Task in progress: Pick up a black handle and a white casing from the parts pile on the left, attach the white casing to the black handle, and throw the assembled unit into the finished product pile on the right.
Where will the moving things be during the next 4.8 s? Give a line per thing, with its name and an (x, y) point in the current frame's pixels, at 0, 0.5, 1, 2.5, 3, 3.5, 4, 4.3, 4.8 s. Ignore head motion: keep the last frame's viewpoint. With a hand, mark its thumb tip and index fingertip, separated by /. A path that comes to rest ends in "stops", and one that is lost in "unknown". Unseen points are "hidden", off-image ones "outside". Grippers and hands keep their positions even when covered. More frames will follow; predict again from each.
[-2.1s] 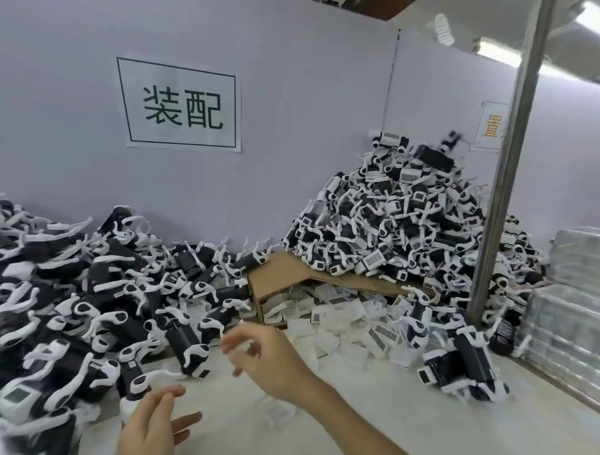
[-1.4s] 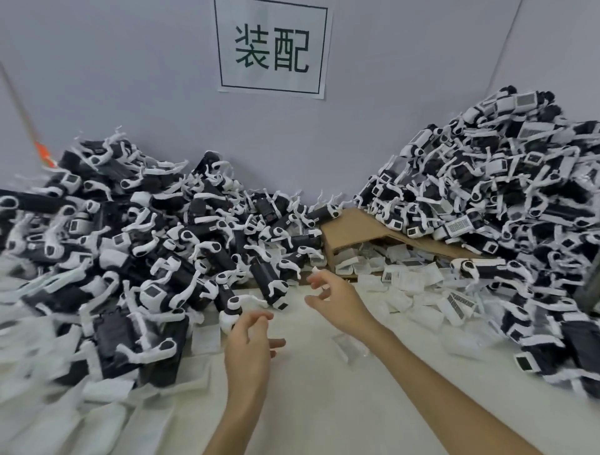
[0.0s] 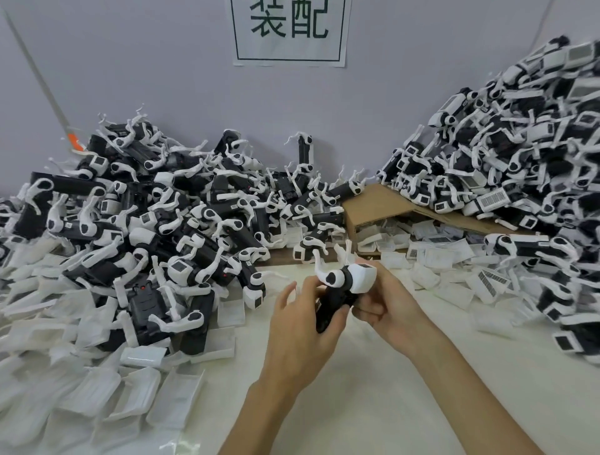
black handle with white legs: (337, 293) (299, 278) (307, 278) (322, 283) (321, 284) stops
white casing with grid pattern: (369, 318) (365, 312) (361, 277) (333, 272) (330, 274) (325, 276) (323, 276) (324, 278) (318, 282)
left hand: (344, 303)/(332, 286) (283, 275)/(309, 275) (301, 274)/(322, 293) (320, 283)/(332, 275) (320, 283)/(330, 279) (315, 281)/(324, 276) (304, 281)/(329, 284) (306, 280)/(329, 289) (325, 283)/(327, 276)
right hand: (354, 261)/(354, 280) (347, 317)/(354, 300) (366, 259)/(343, 258) (333, 280)/(340, 277) (329, 281)/(339, 278) (337, 277)/(331, 272) (333, 277)/(316, 269) (332, 279)/(312, 282) (323, 288)/(313, 279)

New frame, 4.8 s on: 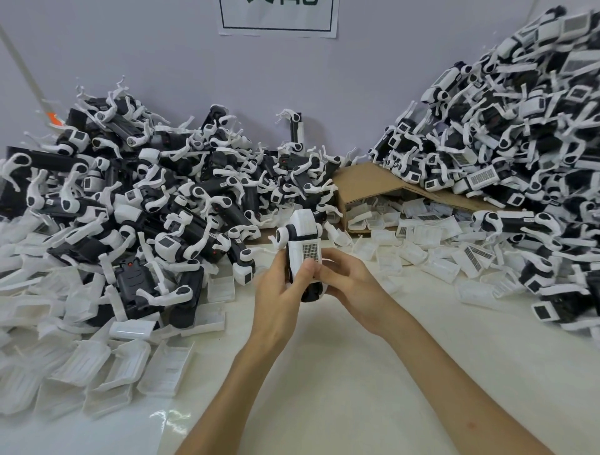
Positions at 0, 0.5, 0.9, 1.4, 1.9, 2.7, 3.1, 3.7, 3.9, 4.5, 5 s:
black handle with white legs: (304, 255) (304, 252) (312, 257) (316, 264) (321, 273) (316, 263) (312, 258) (308, 254) (302, 255) stops
white casing with grid pattern: (306, 255) (305, 252) (310, 271) (310, 278) (310, 283) (305, 271) (310, 261) (305, 254) (301, 259) (303, 256) (303, 266)
left hand: (312, 256)/(315, 250) (305, 255)/(313, 245) (315, 271)/(307, 267) (315, 282)/(308, 271) (308, 294)/(308, 278) (317, 275)/(308, 259) (316, 267)/(324, 255) (308, 258)/(330, 253) (283, 246)/(318, 246) (307, 252)/(322, 252) (309, 271)/(302, 261)
right hand: (311, 261)/(301, 253) (306, 257)/(300, 253) (310, 272)/(326, 219) (310, 283)/(315, 245) (306, 293)/(313, 261) (306, 275)/(320, 240) (314, 255)/(310, 254) (306, 263)/(307, 231) (302, 265)/(301, 227) (315, 251)/(305, 230) (321, 260)/(336, 217)

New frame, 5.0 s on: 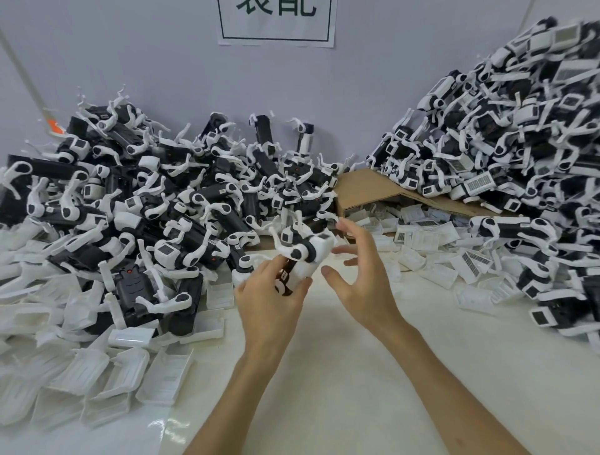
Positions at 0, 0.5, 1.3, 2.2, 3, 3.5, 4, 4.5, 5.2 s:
black handle with white legs: (300, 260) (325, 263) (428, 199) hidden hidden hidden hidden hidden hidden
white casing with grid pattern: (302, 272) (322, 269) (430, 190) hidden hidden hidden hidden hidden hidden
black handle with white legs: (305, 230) (305, 230) (305, 230) (305, 230) (286, 227) (304, 262) (274, 252) (298, 262) (297, 266)
white casing with grid pattern: hidden hidden (391, 286) hidden hidden hidden (370, 279) (351, 329) (337, 339)
left hand: (308, 277)/(301, 267) (317, 268)/(313, 254) (264, 263)/(277, 256) (304, 288)/(302, 272) (308, 299)/(307, 281) (310, 274)/(295, 242) (272, 253)/(279, 251) (297, 259)/(305, 259) (290, 257)/(306, 262)
right hand: (320, 267)/(334, 224) (331, 252)/(334, 249) (438, 207)/(416, 209) (332, 259)/(324, 256) (290, 234)/(289, 221) (311, 269)/(314, 263) (352, 282)/(364, 255) (353, 264)/(350, 247) (343, 356)/(326, 324)

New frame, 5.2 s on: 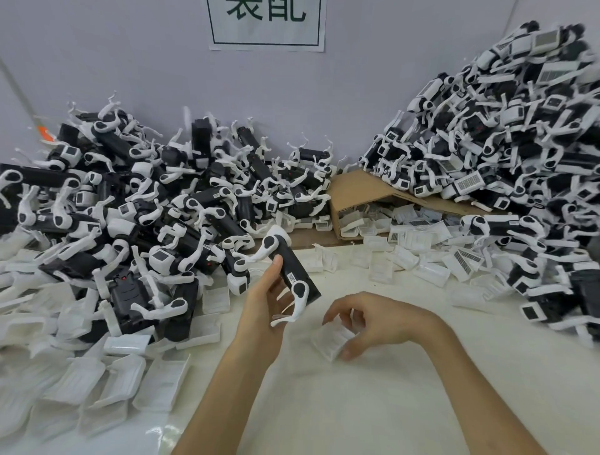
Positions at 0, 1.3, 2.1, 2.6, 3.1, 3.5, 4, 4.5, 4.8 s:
black handle with white legs: (292, 268) (313, 276) (307, 267) (311, 265) (307, 270) (308, 267) (322, 279) (326, 274) (322, 273)
white casing with grid pattern: (333, 340) (320, 270) (312, 265) (313, 267) (309, 274) (309, 269) (320, 293) (321, 284) (318, 284)
left hand: (285, 260)/(301, 265) (309, 274)/(308, 267) (296, 265)/(299, 256) (297, 258)/(316, 250) (307, 262)/(315, 252) (318, 269)/(319, 250) (314, 304)/(324, 277) (311, 303)/(319, 262) (307, 302)/(314, 260)
right hand: (340, 356)/(322, 325) (326, 268)/(311, 253) (320, 266)/(307, 251) (315, 275)/(316, 252) (307, 279)/(305, 261) (308, 271)/(305, 261) (334, 255)/(334, 255) (346, 250)/(329, 259) (345, 251)/(326, 257)

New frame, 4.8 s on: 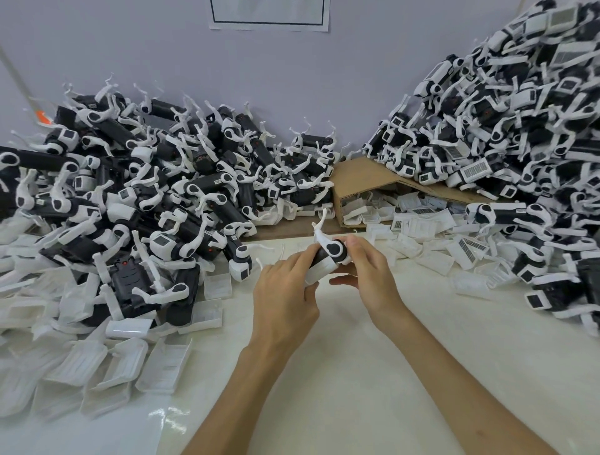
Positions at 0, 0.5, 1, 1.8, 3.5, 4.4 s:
black handle with white legs: (325, 259) (315, 262) (323, 286) (424, 154) hidden hidden
white casing with grid pattern: (321, 270) (311, 276) (323, 288) (427, 144) hidden hidden
black handle with white legs: hidden hidden hidden hidden (322, 261) (327, 297)
black handle with white legs: hidden hidden hidden hidden (311, 197) (338, 255)
left hand: (309, 288)/(317, 247) (327, 265)/(315, 271) (339, 276)/(331, 273) (254, 247)/(280, 267) unknown
right hand: (348, 237)/(329, 243) (330, 240)/(316, 234) (334, 246)/(327, 249) (445, 170)/(438, 170) unknown

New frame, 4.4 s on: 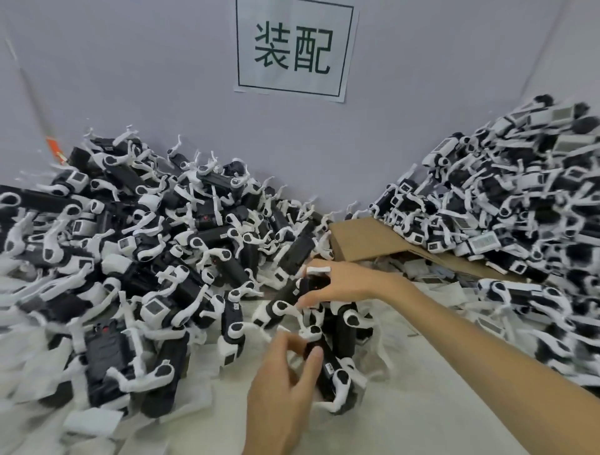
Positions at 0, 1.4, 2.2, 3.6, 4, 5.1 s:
black handle with white legs: (326, 369) (297, 321) (309, 316) (331, 323) (331, 324) (339, 327)
white casing with grid pattern: hidden (420, 305) (394, 308) (370, 326) (363, 321) (365, 339)
black handle with white legs: (343, 324) (357, 347) (357, 347) hidden hidden hidden
black handle with white legs: (286, 300) (287, 336) stops
left hand: (322, 352)/(311, 346) (306, 324)/(315, 328) (307, 327)/(338, 338) (333, 359)/(341, 340) (334, 353)/(344, 336) (336, 364)/(353, 349)
right hand: (295, 300)/(297, 273) (441, 311)/(423, 318) (403, 317)/(385, 311) (388, 322)/(384, 352) (376, 337)/(383, 349) (363, 342)/(335, 335)

